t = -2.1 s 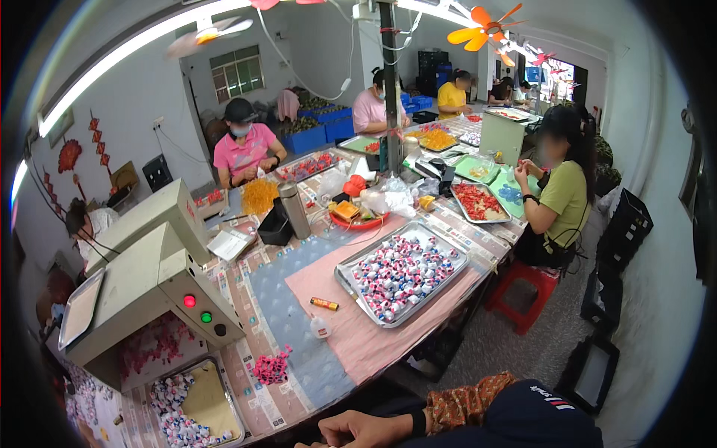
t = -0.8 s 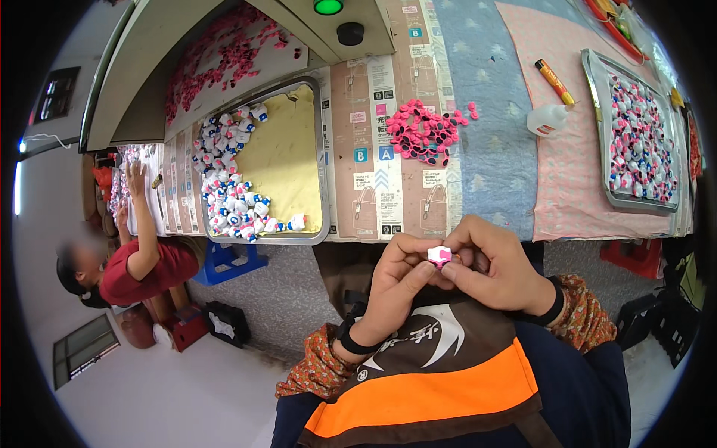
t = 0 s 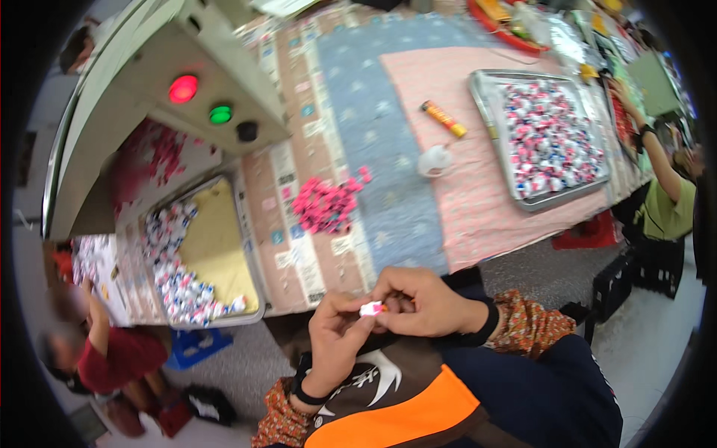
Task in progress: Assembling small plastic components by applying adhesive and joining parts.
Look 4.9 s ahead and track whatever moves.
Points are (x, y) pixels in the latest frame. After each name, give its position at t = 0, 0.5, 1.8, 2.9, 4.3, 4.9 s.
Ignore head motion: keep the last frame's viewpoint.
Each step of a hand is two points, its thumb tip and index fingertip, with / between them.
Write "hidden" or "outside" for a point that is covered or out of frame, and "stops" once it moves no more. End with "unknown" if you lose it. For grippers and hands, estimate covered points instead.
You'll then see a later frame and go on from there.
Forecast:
small white cat figurine: hidden hidden hidden (298, 293) (325, 309) (324, 304)
left hand: (370, 317)/(365, 301) (366, 297)/(375, 280) (200, 270)/(188, 265) (299, 306)/(295, 279) (334, 321)/(327, 292) (323, 313)/(331, 288)
right hand: (378, 320)/(384, 307) (526, 165)/(530, 160) (448, 170)/(444, 148) (459, 190)/(454, 158) (342, 309)/(331, 305) (339, 290)/(331, 290)

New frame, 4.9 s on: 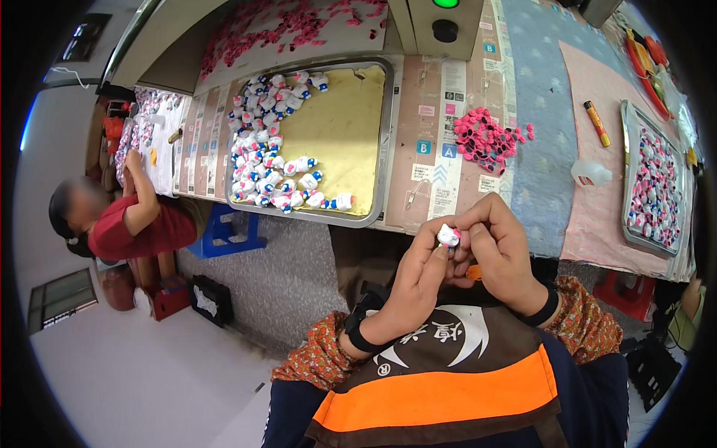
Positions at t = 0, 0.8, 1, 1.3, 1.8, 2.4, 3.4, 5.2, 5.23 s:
translucent glue bottle: (590, 174) (590, 174) (591, 175) (597, 183) (556, 286) (532, 287) (535, 286) (546, 265) (556, 255)
small white cat figurine: (449, 237) (372, 225) (401, 228) (432, 233) (451, 239) (463, 248) stops
left hand: (445, 247)/(461, 224) (370, 235)/(371, 201) (394, 239)/(399, 204) (428, 244)/(431, 209) (449, 251)/(450, 221) (458, 261)/(459, 231) stops
right hand: (472, 229)/(464, 226) (607, 195)/(620, 174) (591, 180)/(600, 155) (592, 187)/(592, 168) (535, 299)/(557, 257) (513, 296)/(526, 275) (517, 291)/(530, 274) (538, 267)/(546, 240) (552, 255)/(557, 226)

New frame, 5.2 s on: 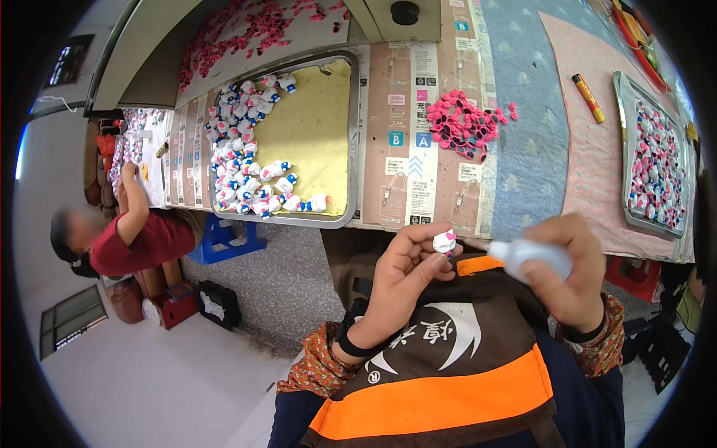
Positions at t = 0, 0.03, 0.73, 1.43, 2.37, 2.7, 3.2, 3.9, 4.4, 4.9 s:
translucent glue bottle: (534, 260) (545, 248) (581, 134) stops
small white cat figurine: (445, 244) (445, 244) (444, 240) (436, 234) (456, 240) (458, 243) (460, 246) (458, 249) stops
left hand: (440, 257)/(443, 226) (440, 256)/(443, 226) (441, 254)/(443, 223) (431, 247)/(435, 216) (454, 256)/(454, 223) (456, 261)/(457, 226) (454, 263)/(459, 228) (452, 259)/(458, 231) (451, 257)/(459, 230) (454, 259)/(465, 232)
right hand: (524, 263)/(533, 233) (539, 250)/(545, 216) (587, 146)/(595, 119) (498, 169)/(492, 157) (474, 252)/(477, 245) (476, 254)/(482, 247) (474, 258)/(483, 250) (470, 262)/(483, 259) (471, 260)/(484, 255) (473, 261)/(480, 249)

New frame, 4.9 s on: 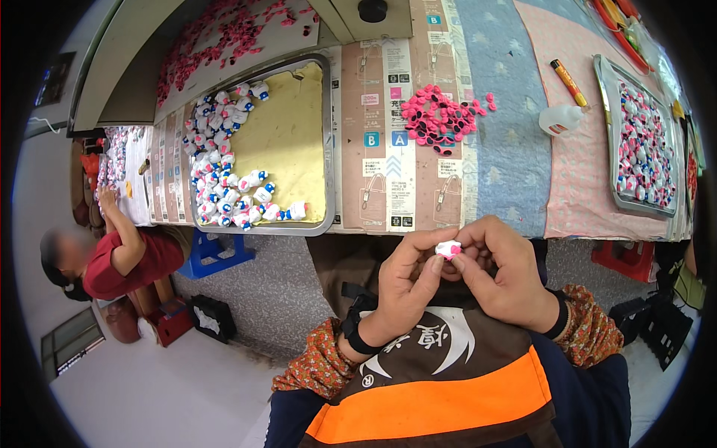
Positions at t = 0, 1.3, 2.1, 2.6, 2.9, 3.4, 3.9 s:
small white cat figurine: (448, 250) (453, 256) (453, 257) (447, 250) (450, 251) (452, 257) (462, 270)
left hand: (440, 258)/(449, 229) (443, 265)/(439, 251) (443, 267)/(440, 250) (433, 248)/(445, 237) (437, 252)/(446, 235) (444, 269)/(440, 244) (455, 280)/(453, 261)
right hand: (459, 258)/(466, 246) (458, 265)/(473, 259) (459, 266)/(471, 260) (458, 266)/(468, 250) (460, 267)/(469, 248) (461, 268)/(461, 253) (472, 283)/(468, 270)

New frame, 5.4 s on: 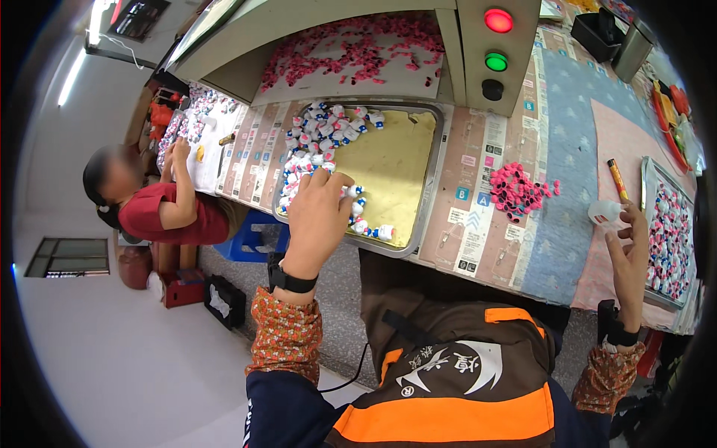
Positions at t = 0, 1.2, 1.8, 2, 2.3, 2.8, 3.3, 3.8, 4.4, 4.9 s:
translucent glue bottle: (606, 215) (593, 260) (552, 326) (540, 331) (537, 332) (534, 330) (539, 329) (604, 255) (608, 198) (608, 198)
small white cat figurine: hidden (426, 214) (487, 281) (489, 289) (489, 292) (488, 294) (490, 295) (489, 293) (488, 288) (488, 285)
left hand: (347, 198)/(346, 185) (426, 225)/(428, 201) (491, 296)/(494, 264) (492, 304)/(497, 273) (491, 306)/(496, 277) (492, 308)/(496, 279) (492, 308)/(500, 282) (490, 303)/(500, 278) (485, 296)/(497, 273) (485, 293)/(495, 274)
right hand: (614, 234)/(625, 204) (588, 271)/(587, 238) (537, 337)/(550, 312) (527, 338)/(540, 318) (524, 336)/(535, 318) (523, 334)/(534, 316) (527, 333)/(539, 317) (605, 251)/(610, 222) (617, 205)/(633, 181) (547, 205)/(544, 196)

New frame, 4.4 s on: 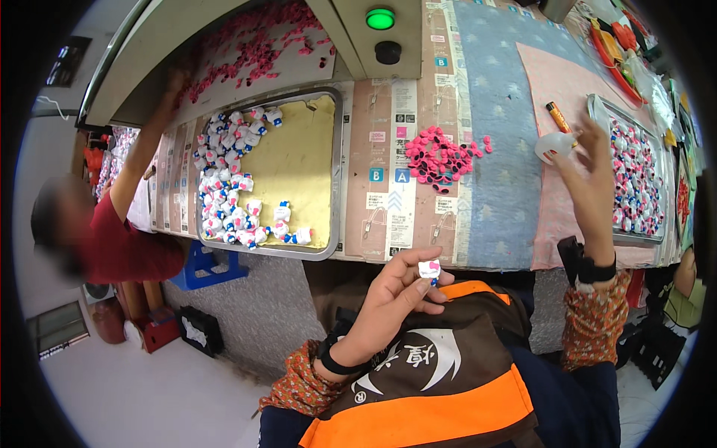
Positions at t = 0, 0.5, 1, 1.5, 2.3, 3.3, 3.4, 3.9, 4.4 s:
small white cat figurine: (430, 271) (428, 269) (427, 261) (434, 263) (443, 274) (448, 280) stops
small pink and black plastic piece: hidden hidden (480, 206) (474, 245) (447, 283) (455, 285) (454, 285) (449, 288) (448, 290)
left hand: (428, 281)/(438, 253) (426, 278)/(434, 255) (422, 271)/(432, 248) (429, 273)/(437, 247) (438, 290)/(439, 259) (441, 293)/(443, 265) (439, 292)/(441, 266) stops
right hand: (567, 153)/(583, 125) (482, 168)/(475, 158) (490, 197)/(484, 198) (481, 252)/(471, 238) (461, 289)/(465, 282) (461, 289)/(475, 290) (459, 291)/(474, 290) (461, 293)/(472, 288) (463, 295)/(473, 290)

